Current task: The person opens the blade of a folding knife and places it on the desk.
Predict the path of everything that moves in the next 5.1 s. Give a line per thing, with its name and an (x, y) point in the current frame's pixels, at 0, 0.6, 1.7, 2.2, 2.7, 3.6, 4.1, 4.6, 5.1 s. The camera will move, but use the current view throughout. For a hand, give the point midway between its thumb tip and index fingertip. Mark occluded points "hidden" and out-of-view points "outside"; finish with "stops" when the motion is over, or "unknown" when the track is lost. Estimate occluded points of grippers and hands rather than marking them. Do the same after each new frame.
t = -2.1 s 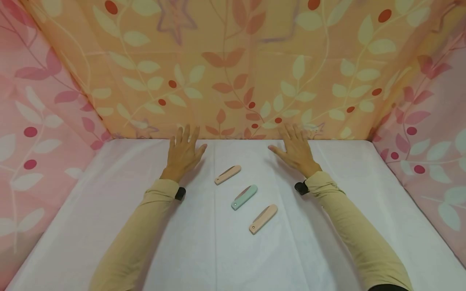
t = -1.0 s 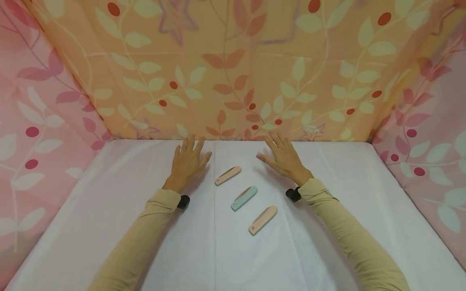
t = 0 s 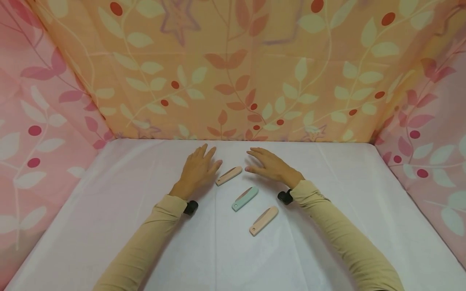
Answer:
left hand: (216, 155) (222, 164) (224, 176) (224, 178) (225, 177) (231, 174) (234, 173) (230, 171) (227, 167)
right hand: (246, 160) (241, 167) (239, 172) (241, 172) (240, 169) (245, 164) (241, 170) (241, 169) (244, 166)

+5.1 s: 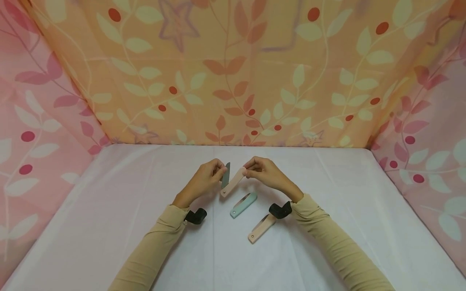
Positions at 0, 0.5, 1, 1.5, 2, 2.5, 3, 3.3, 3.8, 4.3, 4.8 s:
peach folding knife: (232, 184) (235, 187) (236, 189) (236, 189) (238, 184) (242, 182) (245, 179) (247, 177) (251, 173) (254, 168) (256, 165)
left hand: (225, 172) (231, 175) (232, 178) (231, 178) (227, 175) (227, 175) (226, 173) (227, 173) (226, 174) (227, 176) (230, 181)
right hand: (243, 172) (247, 173) (244, 174) (243, 174) (247, 171) (252, 169) (255, 166) (258, 164) (264, 160) (269, 156) (273, 154)

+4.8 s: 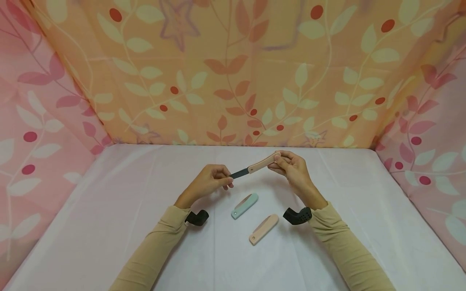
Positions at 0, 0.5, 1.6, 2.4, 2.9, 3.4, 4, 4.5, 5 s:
left hand: (231, 182) (233, 182) (229, 176) (225, 164) (224, 160) (225, 160) (225, 160) (230, 167) (235, 176)
right hand: (275, 154) (276, 155) (275, 160) (274, 159) (272, 158) (272, 158) (273, 162) (271, 169) (267, 181)

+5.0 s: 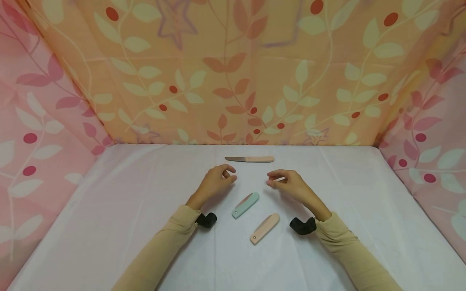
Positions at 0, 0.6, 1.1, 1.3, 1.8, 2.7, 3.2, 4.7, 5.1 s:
mint green folding knife: (245, 205) (245, 205) (245, 205) (247, 204) (248, 205) (248, 207) (250, 205) (253, 203) (255, 201)
left hand: (235, 175) (240, 190) (245, 203) (245, 204) (246, 205) (248, 201) (246, 197) (243, 191) (242, 190)
right hand: (267, 180) (260, 195) (259, 200) (258, 202) (258, 201) (257, 195) (260, 193) (263, 190) (266, 188)

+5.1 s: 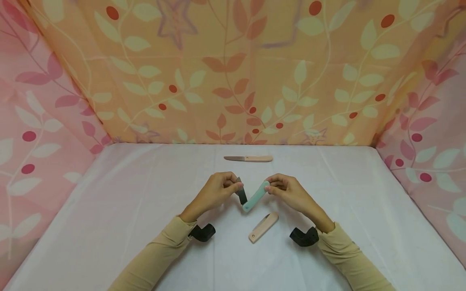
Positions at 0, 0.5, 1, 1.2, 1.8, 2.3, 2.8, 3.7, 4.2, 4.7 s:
mint green folding knife: (254, 200) (255, 202) (255, 202) (256, 200) (261, 193) (264, 185) (266, 179) (263, 178) (259, 178) (253, 175)
left hand: (241, 189) (243, 189) (244, 193) (243, 192) (239, 190) (237, 189) (237, 191) (234, 188) (228, 183) (225, 175)
right hand: (265, 187) (262, 192) (263, 192) (264, 190) (270, 182) (276, 175) (280, 170) (279, 172) (279, 173) (274, 171)

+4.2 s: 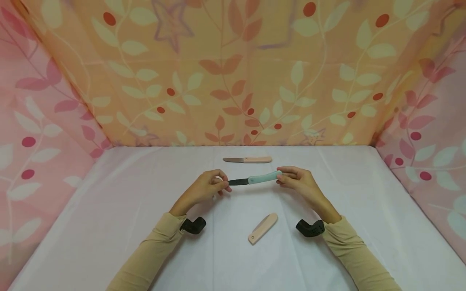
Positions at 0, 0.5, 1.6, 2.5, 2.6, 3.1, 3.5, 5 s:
left hand: (226, 185) (224, 177) (225, 171) (228, 173) (229, 174) (235, 185) (238, 193) (257, 229)
right hand: (278, 174) (273, 172) (271, 169) (272, 174) (272, 176) (274, 193) (276, 202) (272, 221)

